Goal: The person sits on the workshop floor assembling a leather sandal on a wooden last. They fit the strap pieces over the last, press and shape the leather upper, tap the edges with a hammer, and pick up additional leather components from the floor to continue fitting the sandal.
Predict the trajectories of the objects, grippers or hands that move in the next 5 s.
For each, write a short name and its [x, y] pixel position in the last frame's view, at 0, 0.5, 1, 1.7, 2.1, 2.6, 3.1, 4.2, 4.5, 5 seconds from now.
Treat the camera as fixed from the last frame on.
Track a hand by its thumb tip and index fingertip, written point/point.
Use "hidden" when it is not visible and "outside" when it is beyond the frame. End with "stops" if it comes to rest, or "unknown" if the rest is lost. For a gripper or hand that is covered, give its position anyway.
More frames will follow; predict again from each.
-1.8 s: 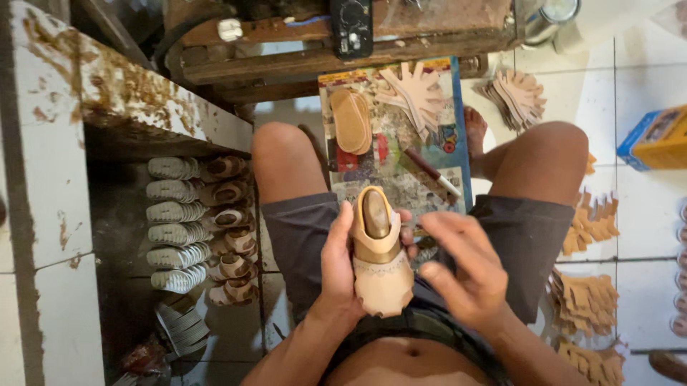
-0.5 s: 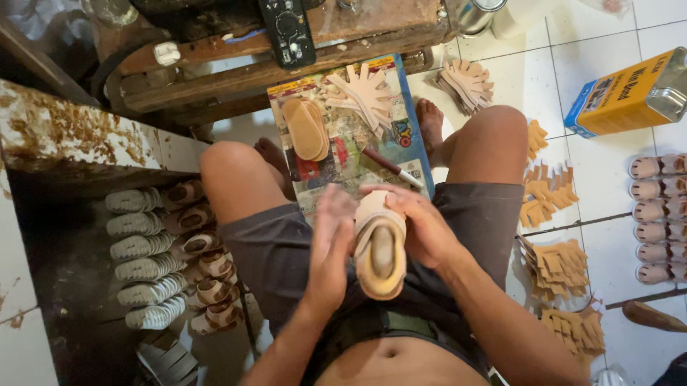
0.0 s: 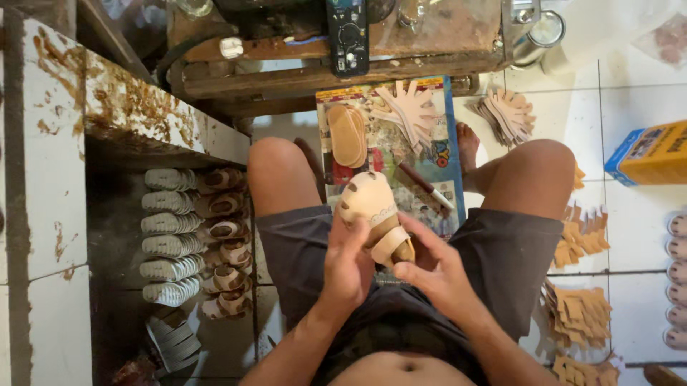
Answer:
beige leather sandal on a wooden last: [377, 219] [398, 236] [398, 253] [314, 196] [303, 209] [312, 180] [315, 189] [310, 187] [311, 189] [317, 190]
maroon-handled metal tapping tool: [424, 187] [424, 187] [424, 187] [424, 187] [424, 187] [424, 187] [424, 187] [344, 185] [344, 204] [348, 207]
left hand: [354, 220]/[360, 187] [374, 233]/[401, 208] [372, 241]/[397, 222] [302, 195]/[302, 164] [299, 201]/[300, 177] [299, 182]/[307, 153] [315, 194]/[313, 170] [293, 160]/[311, 153] [300, 165]/[314, 158] [307, 165]/[321, 160]
right hand: [399, 270]/[400, 217] [441, 204]/[423, 181] [440, 219]/[414, 199] [362, 213]/[358, 161] [319, 183]/[303, 171] [335, 175]/[322, 148] [339, 192]/[328, 169] [356, 203]/[349, 173] [361, 208]/[348, 186] [366, 214]/[354, 193]

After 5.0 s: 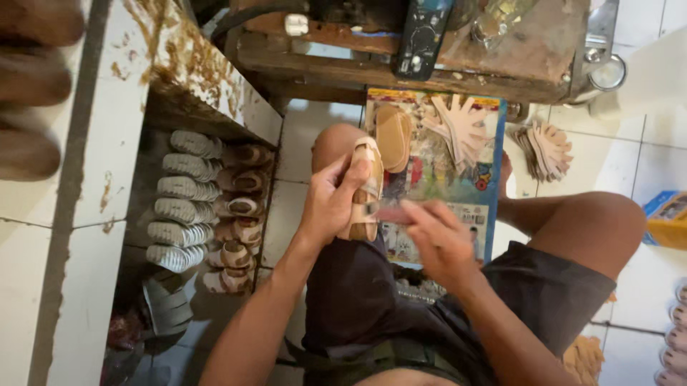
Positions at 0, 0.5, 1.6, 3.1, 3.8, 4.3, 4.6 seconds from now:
beige leather sandal on a wooden last: [364, 190] [365, 189] [365, 194] [364, 203] [368, 202] [362, 172] [367, 172]
maroon-handled metal tapping tool: [395, 214] [370, 208] [376, 184] [386, 194] [429, 198] [403, 178] [403, 182]
left hand: [362, 163]/[373, 160] [364, 166]/[376, 161] [361, 164]/[379, 166] [378, 212]/[386, 170] [384, 219]/[394, 168] [376, 199]/[380, 146] [380, 203]/[387, 146]
right hand: [409, 224]/[404, 201] [392, 228]/[389, 206] [400, 203]/[398, 179] [407, 209]/[404, 184] [441, 205]/[439, 181] [418, 188]/[414, 162] [413, 192]/[410, 169]

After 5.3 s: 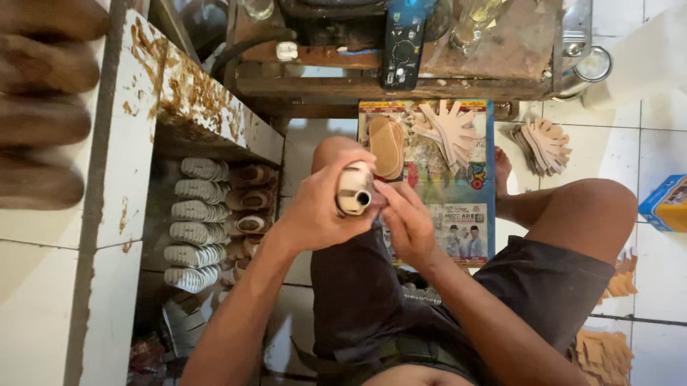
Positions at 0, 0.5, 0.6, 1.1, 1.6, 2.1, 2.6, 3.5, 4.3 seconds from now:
beige leather sandal on a wooden last: [354, 190] [352, 196] [359, 199] [360, 205] [358, 191] [435, 230] [367, 205] [379, 210] [352, 189]
maroon-handled metal tapping tool: [379, 199] [393, 189] [394, 202] [375, 201] [384, 201] [423, 161] [419, 207] [414, 251] [368, 218]
left hand: [373, 216]/[368, 159] [368, 212]/[364, 162] [370, 216]/[370, 165] [372, 218]/[377, 170] [370, 214]/[370, 159] [454, 227]/[435, 168] [354, 175]/[371, 170] [367, 179]/[383, 175] [345, 168]/[330, 144]
right hand: [391, 207]/[386, 182] [404, 202]/[398, 179] [406, 208]/[400, 186] [398, 211]/[391, 186] [393, 204]/[387, 182] [409, 189]/[410, 165] [422, 225]/[422, 196] [425, 250]/[422, 230] [387, 225]/[381, 205]

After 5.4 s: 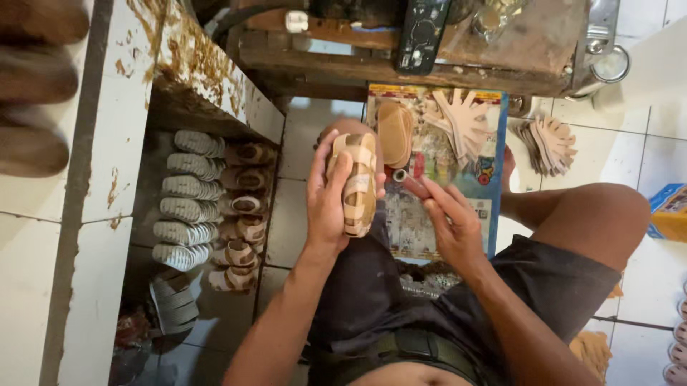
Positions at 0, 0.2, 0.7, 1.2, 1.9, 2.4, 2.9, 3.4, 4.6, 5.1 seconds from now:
beige leather sandal on a wooden last: [356, 183] [360, 185] [362, 190] [362, 195] [362, 199] [388, 226] [396, 227] [347, 222] hidden hidden
maroon-handled metal tapping tool: [419, 189] [355, 194] [382, 200] [394, 179] [371, 175] [442, 193] [464, 271] [434, 252] [446, 177] [429, 176]
left hand: [345, 157]/[340, 129] [352, 157]/[346, 131] [356, 166]/[349, 136] [352, 171]/[348, 142] [358, 174]/[352, 143] [402, 216]/[389, 163] [329, 207]/[350, 184] [356, 239]/[320, 200] [244, 203]/[232, 195] [141, 88]/[105, 63]
right hand: [426, 201]/[423, 175] [390, 206]/[383, 181] [398, 212]/[393, 189] [407, 187]/[403, 163] [401, 188]/[398, 163] [422, 213]/[415, 215] [426, 254]/[440, 214] [398, 247]/[408, 214] [416, 170]/[427, 151] [422, 159]/[446, 127]

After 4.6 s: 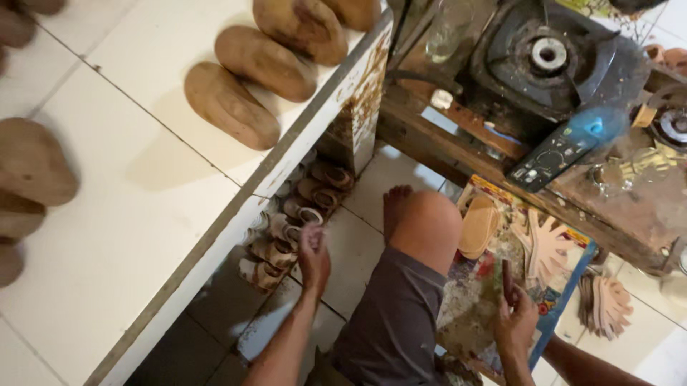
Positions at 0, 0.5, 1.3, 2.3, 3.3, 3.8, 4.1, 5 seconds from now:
maroon-handled metal tapping tool: [508, 287] [496, 280] [504, 301] stops
bare brown wooden shoe last: [265, 64] [265, 64] [438, 351] [488, 364] [542, 333] [543, 340] [519, 312] [551, 355]
tan oval insole: [479, 226] [479, 226] [479, 226] [504, 236] [544, 294] [554, 300] [523, 310] [570, 314]
left hand: [326, 219]/[317, 206] [357, 118]/[348, 91] [447, 343]/[446, 296] [511, 249]/[519, 238] outside/[541, 278] outside/[556, 294] [546, 346]/[519, 271] outside/[568, 305]
right hand: [492, 271]/[508, 258] [506, 265]/[543, 249] [468, 305]/[426, 287] [509, 350]/[483, 333] [514, 367]/[562, 358] [519, 373]/[567, 368] [517, 377]/[560, 350] [522, 384]/[577, 385]

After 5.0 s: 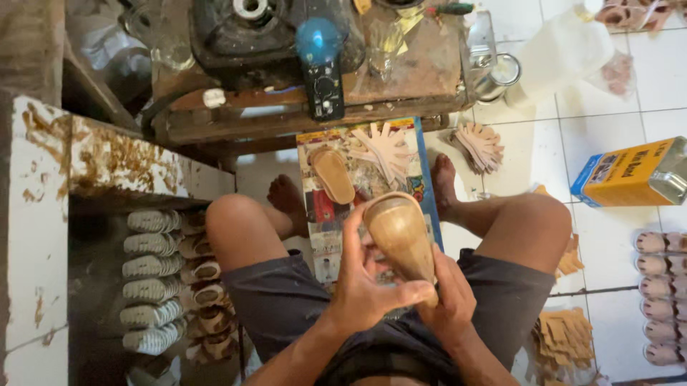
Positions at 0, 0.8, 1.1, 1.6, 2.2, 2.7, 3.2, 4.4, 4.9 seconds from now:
bare brown wooden shoe last: [403, 242] [333, 182] [379, 182] [396, 169] [402, 191] [411, 209] [377, 204] [385, 336] outside
tan oval insole: [383, 206] [319, 169] [332, 166] [355, 159] [390, 149] [396, 168] [357, 208] hidden hidden
fan-shaped beige leather upper piece: [383, 151] [383, 151] [395, 140] [444, 119] [458, 182] [468, 195] [447, 194] [384, 305] [381, 363]
left hand: [421, 287]/[377, 200] [345, 202]/[307, 161] [391, 190]/[361, 161] [416, 166]/[385, 136] [421, 239]/[366, 147] [433, 266]/[382, 165] [390, 226]/[349, 167] [401, 378]/[393, 281] outside/[383, 320]
right hand: [412, 275]/[437, 246] [364, 213]/[365, 183] [377, 146]/[382, 130] [442, 127]/[443, 118] [408, 237]/[441, 204] [411, 246]/[451, 216] [449, 226]/[474, 192] [394, 318]/[391, 295] [392, 380]/[384, 350]

